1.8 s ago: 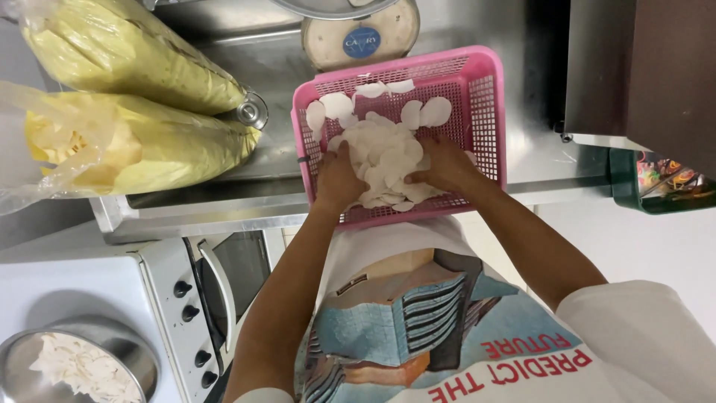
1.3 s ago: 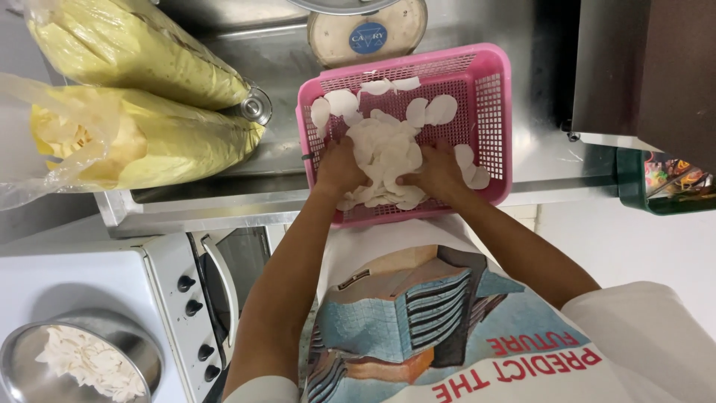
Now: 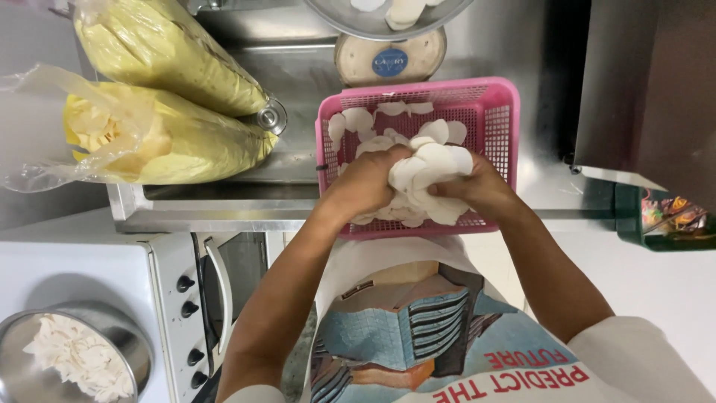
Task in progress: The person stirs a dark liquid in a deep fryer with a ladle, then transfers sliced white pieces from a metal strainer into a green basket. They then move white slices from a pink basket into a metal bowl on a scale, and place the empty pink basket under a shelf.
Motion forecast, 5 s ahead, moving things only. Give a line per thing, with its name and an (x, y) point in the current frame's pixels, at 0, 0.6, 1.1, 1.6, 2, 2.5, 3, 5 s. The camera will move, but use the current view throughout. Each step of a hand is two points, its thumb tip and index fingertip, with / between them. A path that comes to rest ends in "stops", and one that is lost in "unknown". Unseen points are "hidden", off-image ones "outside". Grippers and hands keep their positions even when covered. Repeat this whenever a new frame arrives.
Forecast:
handful of white slices: (430, 170) outside outside (401, 6) hidden hidden hidden hidden
handful of white slices: hidden (388, 177) (388, 177) (388, 177) (390, 174) (405, 193) (401, 194) outside
left hand: (389, 188)/(414, 156) outside outside unknown
right hand: (428, 193)/(431, 161) outside unknown

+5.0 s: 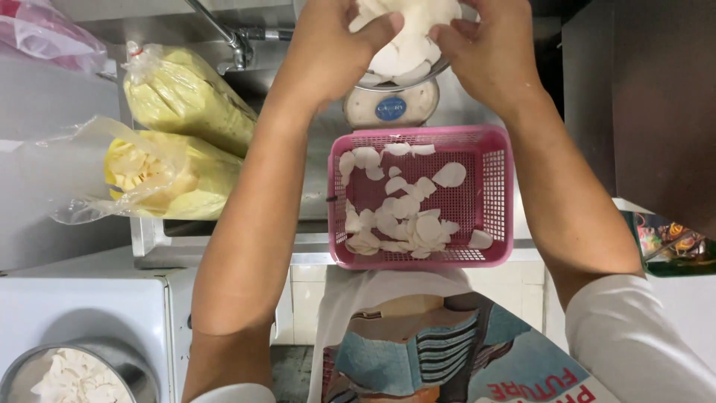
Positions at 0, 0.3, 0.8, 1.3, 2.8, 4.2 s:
pink plastic basket: (421, 197) (421, 197) (417, 193) (414, 178) (409, 119) outside
handful of white slices: (407, 31) (390, 45) (390, 45) hidden hidden hidden
small pile of white slices: (405, 218) (405, 218) (405, 218) (396, 195) (459, 212) outside
left hand: (394, 15)/outside (317, 83)/(312, 66) (340, 224)/(334, 219) (355, 236)/(345, 248) (191, 278)/(213, 166) (359, 11)/outside
right hand: (437, 27)/(440, 7) (487, 93)/(499, 57) (499, 194)/(501, 189) (482, 169)/(481, 154) (522, 204)/(504, 167) outside

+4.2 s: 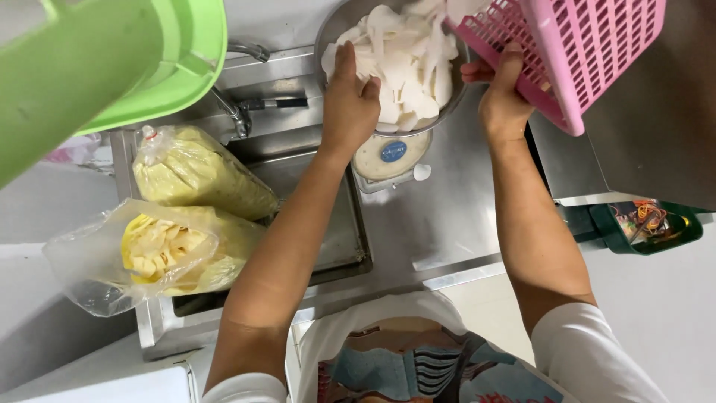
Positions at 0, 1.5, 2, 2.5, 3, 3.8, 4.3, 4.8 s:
pink plastic basket: (571, 47) (322, 257) (303, 266) (331, 262) (318, 273) (310, 225) (338, 296) (404, 353)
small pile of white slices: (401, 65) (424, 120) (424, 120) (424, 120) (424, 120) (424, 120) (424, 120) hidden
left hand: (373, 79)/(347, 44) (352, 312)/(354, 308) (337, 371)/(330, 359) (350, 360)/(347, 355) (312, 362)/(313, 359) (260, 276)/(254, 290) (300, 389)/(294, 387) outside
right hand: (511, 46)/(486, 48) (425, 176)/(432, 159) (428, 184)/(428, 180) unknown

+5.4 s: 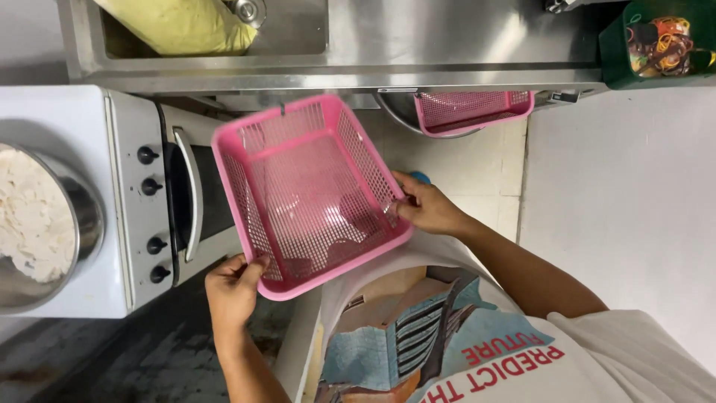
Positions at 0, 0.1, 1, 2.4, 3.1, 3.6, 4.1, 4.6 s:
pink plastic basket: (311, 196) (331, 209) (522, 122) (485, 106) (490, 123) (484, 121) (459, 109) hidden
left hand: (265, 261)/(266, 264) (275, 268)/(278, 276) (370, 301)/(369, 305) (372, 346)/(374, 349) (362, 332)/(359, 339) (363, 322)/(359, 326) (367, 324)/(362, 328) (387, 331)/(380, 336)
right hand: (388, 209)/(388, 173) (395, 195)/(396, 177) (509, 147)/(505, 151) (490, 118)/(466, 127) (492, 137)/(470, 133) (493, 134)/(473, 134) (469, 110)/(470, 108) (461, 129)/(463, 123)

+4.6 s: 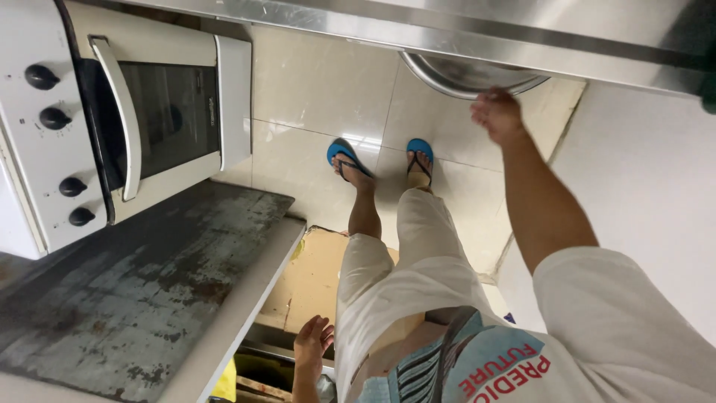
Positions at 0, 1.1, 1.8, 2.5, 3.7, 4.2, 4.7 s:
pink plastic basket: hidden (496, 59) (496, 59) (455, 106) (485, 108) (476, 90) (477, 73)
left hand: (323, 322)/(319, 319) (289, 338)/(293, 330) (348, 338)/(348, 335) (362, 311)/(361, 310) (363, 307)/(363, 307) (373, 313)/(372, 313) (378, 343)/(378, 343)
right hand: (479, 103)/(485, 95) (452, 253)/(461, 232) (500, 122)/(520, 93) (456, 157)/(459, 150) (534, 105)/(540, 103) (495, 124)/(464, 125) unknown

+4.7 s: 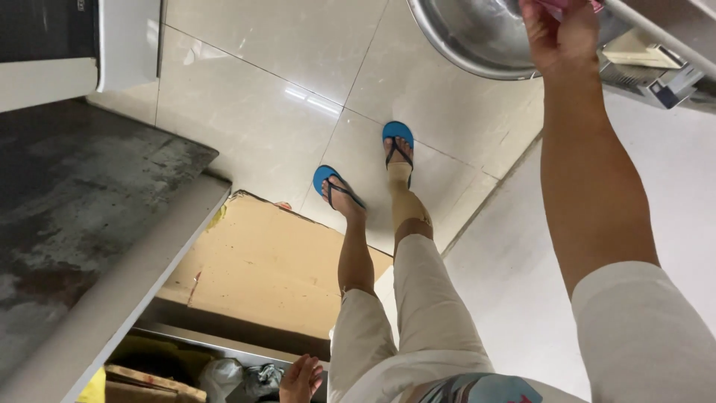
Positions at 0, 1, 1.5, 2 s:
pink plastic basket: (512, 30) outside stops
left hand: (314, 356)/(312, 353) (267, 360)/(269, 349) (140, 315)/(147, 309) outside

